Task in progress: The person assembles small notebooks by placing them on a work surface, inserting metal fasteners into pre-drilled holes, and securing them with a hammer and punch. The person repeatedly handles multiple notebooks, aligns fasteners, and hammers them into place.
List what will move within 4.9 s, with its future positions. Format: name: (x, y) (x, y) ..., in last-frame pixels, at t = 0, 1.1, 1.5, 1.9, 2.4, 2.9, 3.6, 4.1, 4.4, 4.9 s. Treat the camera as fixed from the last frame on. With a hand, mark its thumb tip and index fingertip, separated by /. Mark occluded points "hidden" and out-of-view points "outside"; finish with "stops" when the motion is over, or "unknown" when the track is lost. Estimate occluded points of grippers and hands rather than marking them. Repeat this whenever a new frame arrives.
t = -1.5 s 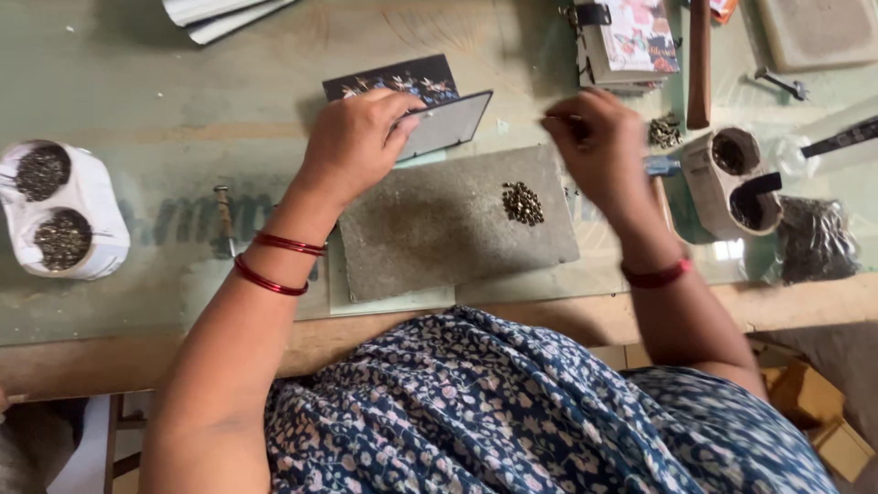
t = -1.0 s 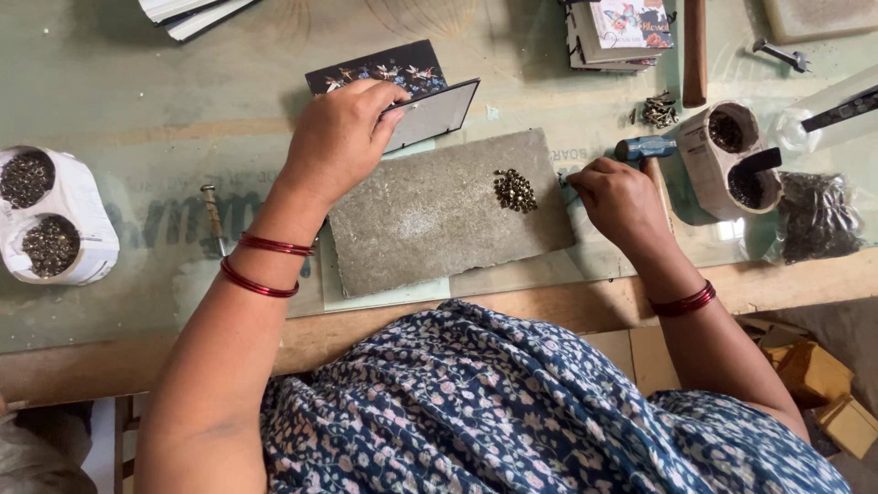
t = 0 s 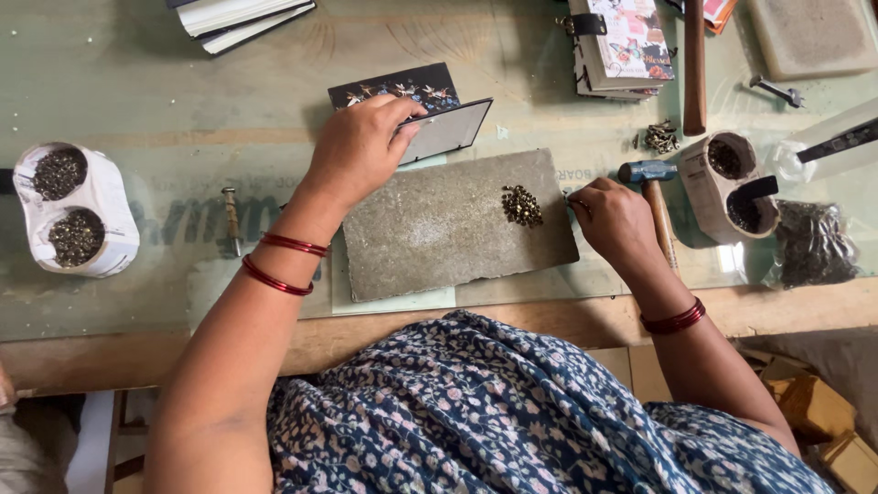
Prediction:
dark floral clock-print notebook: (412, 117) (381, 138) (379, 137) (377, 152) (394, 155) (396, 143) (403, 154) stops
black strap with metal clasp: hidden hidden hidden (303, 231) (303, 231) (301, 215) (446, 233) (433, 258) (432, 250) (439, 255)
left hand: (417, 127)/(417, 115) (396, 129)/(404, 114) (396, 131)/(404, 117) (401, 215)/(399, 209) (409, 275)/(414, 244) (407, 267)/(413, 245) (413, 262)/(410, 236) (407, 265)/(415, 229) (411, 267)/(414, 227) (422, 267)/(428, 226)
right hand: (571, 203)/(572, 200) (420, 130)/(421, 122) (417, 130)/(419, 116) (429, 208)/(419, 197) (463, 262)/(434, 235) (314, 223)/(282, 189) (461, 235)/(448, 222) (447, 266)/(430, 246) (492, 254)/(476, 237) (541, 224)/(541, 217)

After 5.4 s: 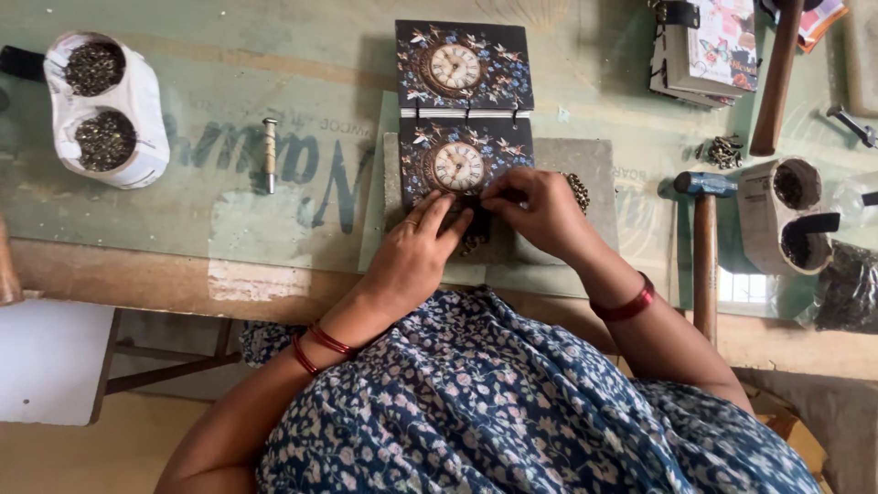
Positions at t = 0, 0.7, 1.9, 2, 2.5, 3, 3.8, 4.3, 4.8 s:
blue-headed hammer with wooden handle: (705, 247) (705, 247) (705, 247) (705, 247) (705, 247) (705, 247) (705, 247) (705, 247) (673, 233)
left hand: (444, 241)/(465, 208) (445, 241)/(462, 216) (444, 237)/(480, 202) (447, 239)/(482, 204) (452, 239)/(483, 205) (444, 243)/(479, 221) (446, 250)/(477, 230) (451, 245)/(479, 230) (464, 247)/(473, 231)
right hand: (494, 206)/(493, 199) (475, 204)/(470, 193) (606, 215)/(601, 206) (605, 221)/(600, 211) (594, 230)/(599, 222) (513, 207)/(512, 200) (489, 209)/(490, 195) (579, 208)/(595, 193) (659, 246)/(671, 221)

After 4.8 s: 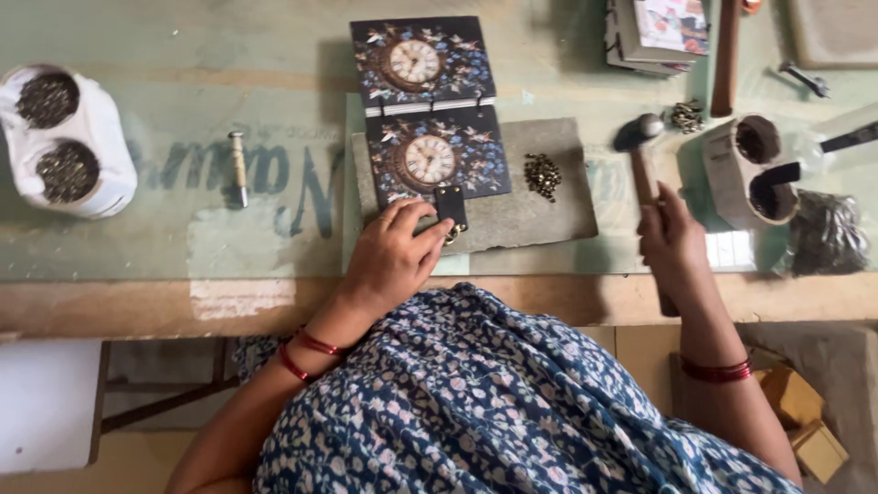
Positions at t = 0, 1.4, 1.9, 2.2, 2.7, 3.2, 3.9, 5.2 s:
dark floral clock-print notebook: (429, 108) (434, 107) (431, 120) (449, 113) (455, 115) (454, 114) (453, 111) (411, 168)
blue-headed hammer with wooden handle: (649, 199) (546, 228) (645, 209) (682, 226) stops
black strap with metal clasp: (451, 210) (450, 212) (448, 230) (453, 224) (459, 228) (456, 228) (457, 227) hidden
left hand: (441, 239)/(448, 221) (435, 249)/(443, 235) (453, 250)/(446, 209) (461, 244)/(455, 204) (459, 238)/(459, 206) (455, 235)/(458, 206) (453, 236)/(457, 207) (351, 176)/(394, 173)
right hand: (637, 212)/(648, 185) (527, 247)/(518, 206) (630, 233)/(650, 196) (662, 194)/(699, 160) (620, 65)/(687, 16) (614, 76)/(685, 11) (636, 55)/(686, 23) (466, 199)/(482, 197)

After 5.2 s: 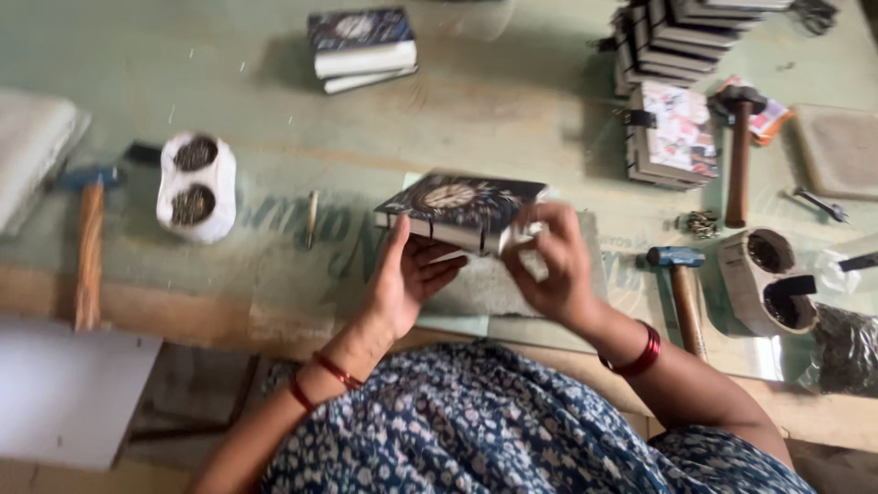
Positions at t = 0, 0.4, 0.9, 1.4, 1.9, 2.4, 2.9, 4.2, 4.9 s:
dark floral clock-print notebook: (461, 211) (468, 215) (509, 221) (734, 124) (694, 128) stops
dark floral clock-print notebook: (361, 37) (361, 37) (361, 37) (361, 37) (361, 37) (389, 26) (431, 157) (480, 185) (508, 182)
black strap with metal clasp: hidden (521, 174) (524, 193) (670, 117) (635, 124) stops
left hand: (413, 226)/(445, 230) (438, 241)/(439, 217) (382, 228)/(378, 209) (421, 256)/(421, 241) (385, 121)/(382, 99) (392, 38)/(391, 38) (411, 130)/(417, 118) (438, 242)/(442, 189) (488, 241)/(515, 227)
right hand: (501, 251)/(514, 249) (537, 250)/(545, 206) (536, 254)/(533, 214) (767, 172)/(762, 148) (731, 144)/(748, 139) (717, 234)/(731, 228) (469, 157)/(471, 113) (547, 245)/(530, 224) (632, 264)/(630, 258)

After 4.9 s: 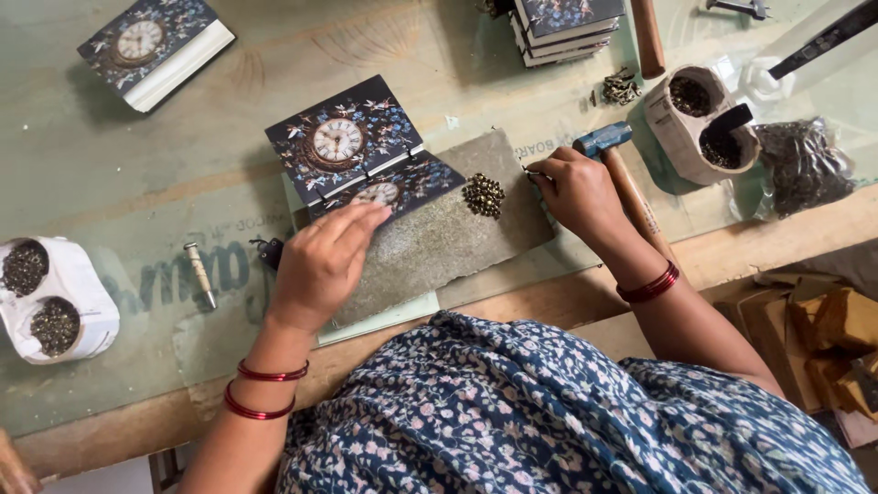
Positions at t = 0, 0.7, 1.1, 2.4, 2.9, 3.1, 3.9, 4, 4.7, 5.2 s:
dark floral clock-print notebook: (359, 162) (340, 147) (342, 146) (319, 159) (319, 162) (332, 160) (353, 159) (350, 157) (322, 150) (326, 151)
left hand: (368, 235)/(386, 210) (336, 169)/(339, 149) (336, 168)/(338, 147) (333, 165)/(333, 142) (349, 182)/(353, 170) (355, 183)/(358, 174) (391, 200)/(387, 189) (389, 199)/(386, 191) (348, 166)/(359, 142) (354, 170)/(361, 150)
right hand: (538, 178)/(534, 172) (533, 186)/(532, 181) (531, 190)/(527, 183) (356, 159)/(356, 148) (487, 143)/(491, 130) (536, 161)/(534, 154) (538, 155)/(541, 153) (542, 157)/(545, 154) (380, 168)/(380, 159) (376, 164)/(380, 155)

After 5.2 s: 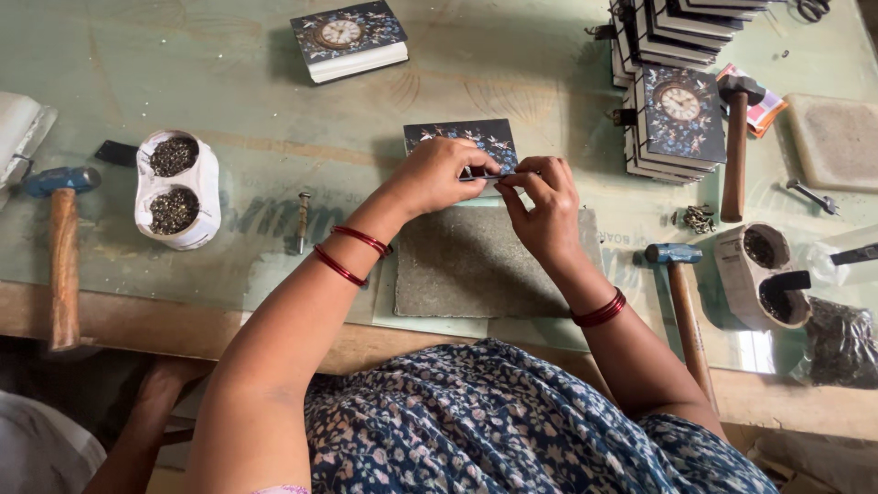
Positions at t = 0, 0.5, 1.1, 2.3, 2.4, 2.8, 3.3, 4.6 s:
dark floral clock-print notebook: (464, 161) (461, 186) (455, 199) (469, 185) (467, 186) (463, 187) stops
black strap with metal clasp: (367, 234) (367, 234) (367, 234) (470, 264) (469, 266) (466, 273) (475, 269) (461, 275)
left hand: (481, 183)/(493, 171) (455, 261)/(455, 255) (448, 299)/(455, 271) (446, 277)/(453, 252) (446, 278)/(456, 250) (447, 284)/(460, 253) (452, 288)/(466, 257) (455, 293)/(462, 272)
right hand: (502, 186)/(510, 179) (485, 263)/(481, 248) (481, 275)/(468, 262) (491, 280)/(484, 270) (487, 285)/(480, 274) (482, 292)/(471, 275) (585, 280)/(586, 273) (475, 258)/(472, 251)

